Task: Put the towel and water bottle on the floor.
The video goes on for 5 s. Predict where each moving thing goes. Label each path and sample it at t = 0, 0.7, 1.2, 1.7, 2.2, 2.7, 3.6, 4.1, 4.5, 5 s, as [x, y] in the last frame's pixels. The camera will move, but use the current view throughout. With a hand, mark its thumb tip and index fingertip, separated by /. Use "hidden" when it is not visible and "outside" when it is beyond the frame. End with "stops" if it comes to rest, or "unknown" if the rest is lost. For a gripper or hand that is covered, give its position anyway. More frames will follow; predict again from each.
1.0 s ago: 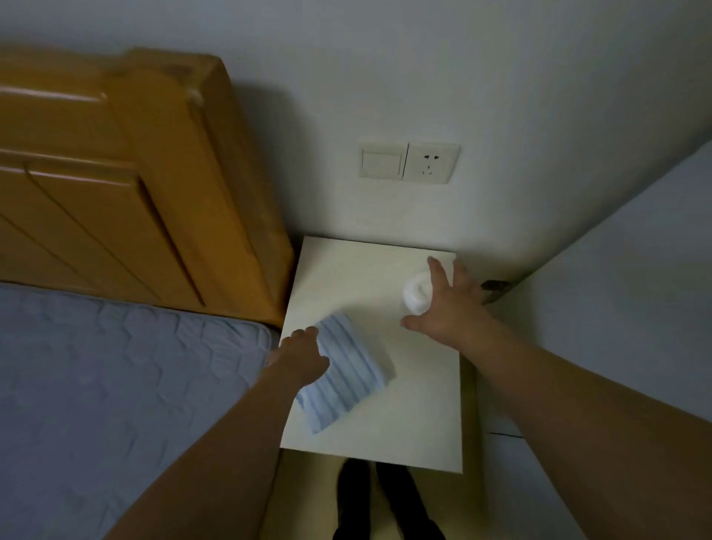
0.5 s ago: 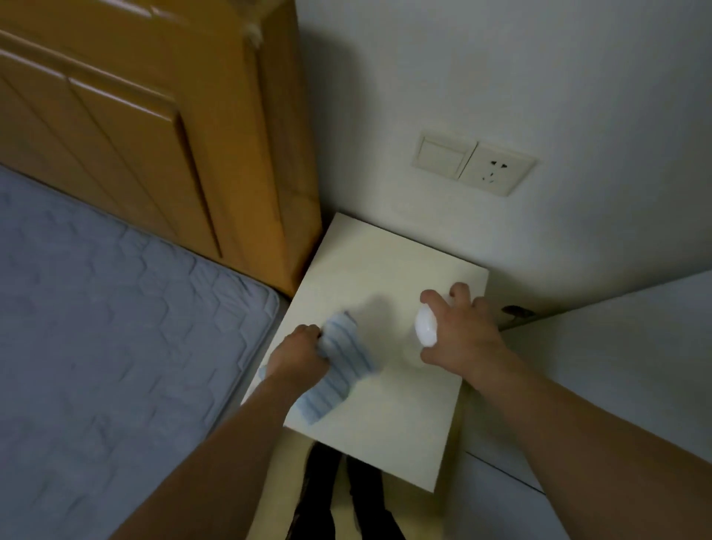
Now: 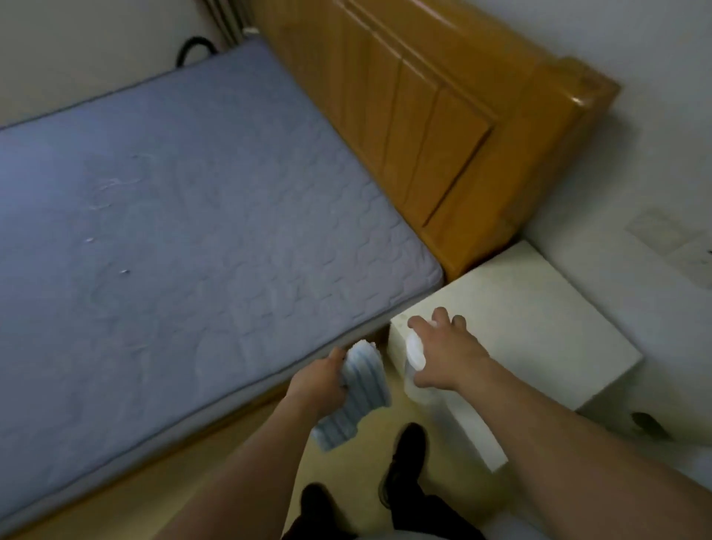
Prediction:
blue striped towel: [355, 393] outside outside outside outside outside outside outside outside outside
clear water bottle with white cap: [417, 363] outside outside outside outside outside outside outside outside outside
left hand: [346, 378]/[342, 354] outside outside outside outside outside outside outside outside outside
right hand: [412, 375]/[408, 318] outside outside outside outside outside outside outside outside outside

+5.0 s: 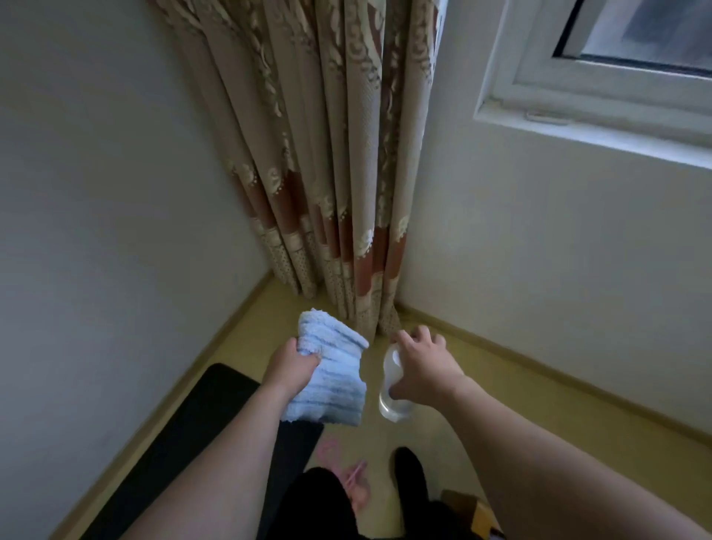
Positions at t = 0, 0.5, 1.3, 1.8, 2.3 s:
blue striped towel: [328, 369] [286, 291] [258, 322] [263, 339] [267, 355]
clear water bottle with white cap: [395, 384] [327, 272] [261, 291] [249, 305] [232, 323]
left hand: [320, 352]/[314, 351] [272, 281]/[273, 284] [249, 323]/[248, 324] [257, 343]/[258, 342] [253, 362]/[253, 369]
right hand: [390, 392]/[395, 339] [328, 278]/[317, 242] [263, 294]/[249, 282] [251, 307]/[235, 295] [233, 325]/[215, 316]

